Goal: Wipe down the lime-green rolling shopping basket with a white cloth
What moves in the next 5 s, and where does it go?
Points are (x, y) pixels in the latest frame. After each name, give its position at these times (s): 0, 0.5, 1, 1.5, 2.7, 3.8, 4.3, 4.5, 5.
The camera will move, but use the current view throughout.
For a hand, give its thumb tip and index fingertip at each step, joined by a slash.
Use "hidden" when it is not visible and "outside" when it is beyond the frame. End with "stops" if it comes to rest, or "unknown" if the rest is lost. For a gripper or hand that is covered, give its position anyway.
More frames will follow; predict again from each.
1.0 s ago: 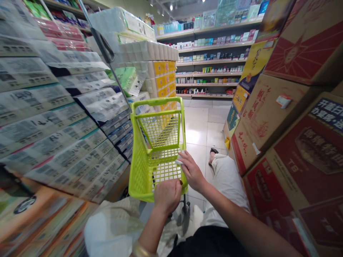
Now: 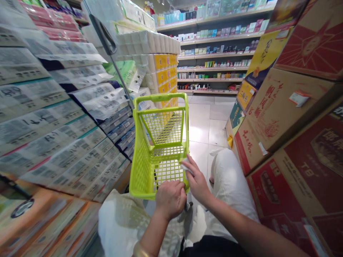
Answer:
lime-green rolling shopping basket: (160, 147) (162, 143) (164, 140) (168, 144) (168, 149) (165, 149) stops
white cloth: (185, 165) (185, 171) (186, 164) (191, 156) (189, 154) (189, 179) (189, 161) (188, 177) (187, 167)
left hand: (182, 188)/(183, 193) (182, 185)/(182, 190) (181, 184)/(184, 189) (186, 190)/(188, 193) (183, 196)/(187, 195) (182, 198)/(184, 200) stops
right hand: (186, 171)/(180, 163) (186, 180)/(181, 169) (186, 174)/(182, 161) (190, 163)/(185, 155) (188, 161)/(182, 153) (187, 185)/(183, 173) (186, 170)/(182, 159) (186, 186)/(182, 172) (187, 176)/(181, 163)

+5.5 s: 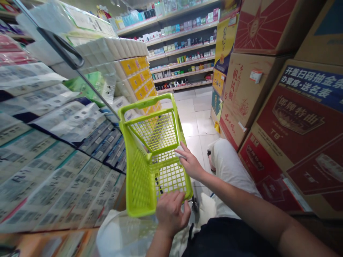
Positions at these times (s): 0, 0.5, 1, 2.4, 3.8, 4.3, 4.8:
lime-green rolling shopping basket: (156, 155) (161, 152) (165, 154) (161, 158) (161, 160) stops
white cloth: (178, 151) (189, 152) (186, 162) (186, 151) (186, 153) (191, 136) (187, 146)
left hand: (184, 200)/(186, 199) (180, 205)/(183, 206) (173, 184)/(166, 168) (178, 190)/(177, 191) (178, 192)/(176, 190) (179, 191)/(177, 190) (176, 192)/(175, 191)
right hand: (179, 158)/(172, 151) (180, 170)/(172, 168) (174, 187)/(170, 184) (173, 167)/(179, 170) (169, 171)/(177, 174) (177, 152)/(183, 156) (174, 164)/(181, 164)

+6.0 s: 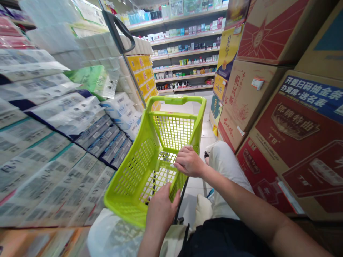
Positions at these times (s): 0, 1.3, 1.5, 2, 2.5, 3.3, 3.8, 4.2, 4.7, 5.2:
white cloth: (188, 148) (191, 146) (193, 142) (195, 136) (191, 143) (196, 131) (192, 140) (188, 151) (196, 131) (197, 130)
left hand: (176, 190)/(173, 191) (176, 195)/(175, 194) (176, 194)/(174, 193) (174, 196)/(174, 192) stops
right hand: (173, 165)/(179, 168) (176, 163)/(181, 166) (177, 157)/(180, 162) (179, 150)/(183, 156) (176, 156)/(182, 161) (181, 143)/(185, 149) (178, 154)/(184, 158) (173, 166)/(177, 170) (180, 145)/(184, 150) (182, 143)/(186, 148)

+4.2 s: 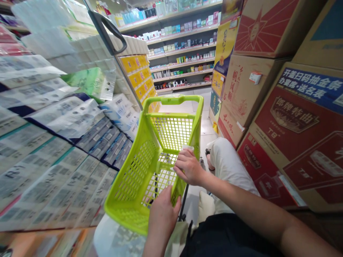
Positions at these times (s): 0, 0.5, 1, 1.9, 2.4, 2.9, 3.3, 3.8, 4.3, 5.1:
lime-green rolling shopping basket: (159, 161) (159, 162) (158, 161) (159, 161) (158, 162) (158, 163) (158, 163) (162, 156) (169, 141) (166, 138)
white cloth: (188, 149) (195, 129) (196, 128) (192, 138) (197, 122) (191, 138) (190, 143) (203, 113) (220, 99) (196, 128)
left hand: (176, 196)/(175, 192) (176, 195)/(175, 191) (175, 196)/(175, 191) (176, 196)/(175, 190) (176, 196)/(176, 191) (175, 196)/(176, 192) (176, 193)/(177, 190) (171, 188)/(172, 184) (164, 172)/(163, 171) (181, 156)/(179, 140)
right hand: (174, 165)/(178, 168) (180, 144)/(184, 149) (181, 142)/(186, 146) (178, 151)/(182, 156) (183, 134)/(188, 140) (179, 154)/(185, 156) (176, 158)/(183, 159) (191, 125)/(196, 129) (212, 103)/(215, 111) (193, 128)/(196, 132)

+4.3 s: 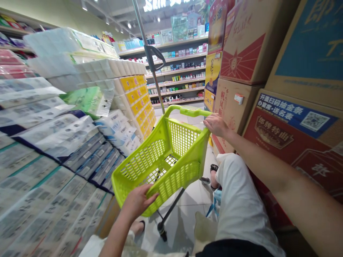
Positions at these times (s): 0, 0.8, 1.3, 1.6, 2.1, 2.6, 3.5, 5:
lime-green rolling shopping basket: (163, 158) (159, 157) (149, 159) (146, 164) (144, 166) (143, 166) (142, 168) (142, 169)
white cloth: (210, 117) (189, 145) (188, 145) (186, 153) (183, 152) (188, 149) (174, 163) (178, 163)
left hand: (157, 192)/(156, 191) (174, 175)/(172, 158) (173, 173)/(169, 158) (174, 174)/(173, 162) (174, 177)/(172, 161) (170, 179)/(169, 164) (153, 180)/(153, 178) (151, 182)/(153, 179)
right hand: (203, 121)/(207, 128) (186, 146)/(189, 149) (189, 148)/(185, 150) (170, 166)/(169, 166) (184, 153)/(182, 156) (192, 146)/(188, 151) (156, 178)/(158, 179) (176, 169)/(177, 169)

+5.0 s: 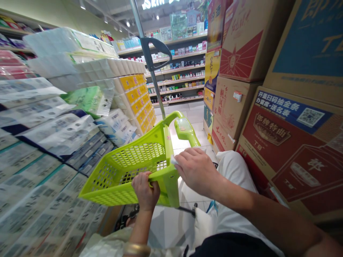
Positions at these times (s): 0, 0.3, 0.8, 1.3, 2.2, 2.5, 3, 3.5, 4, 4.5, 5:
lime-green rolling shopping basket: (142, 166) (142, 166) (142, 165) (141, 165) (142, 165) (143, 160) (149, 156) (146, 154) (145, 154) stops
white cloth: (177, 160) (187, 155) (169, 164) (186, 153) (189, 154) (187, 153) (156, 185) (170, 134) (148, 153) (151, 156) (151, 150)
left hand: (151, 179)/(153, 176) (151, 179)/(153, 177) (151, 178)/(153, 178) (151, 179)/(152, 176) (153, 176)/(154, 175) (151, 176)/(153, 173) (131, 178)/(134, 167) (139, 176)/(143, 173) (144, 163)/(142, 176) (150, 165)/(149, 175) (149, 166)/(147, 178)
right hand: (175, 165)/(177, 166) (172, 167)/(170, 165) (155, 182)/(154, 177) (179, 163)/(174, 159) (190, 156)/(186, 158) (187, 157)/(183, 159) (160, 193)/(153, 184) (172, 137)/(167, 134) (148, 154)/(148, 155) (149, 155)/(153, 159) (153, 151)/(154, 154)

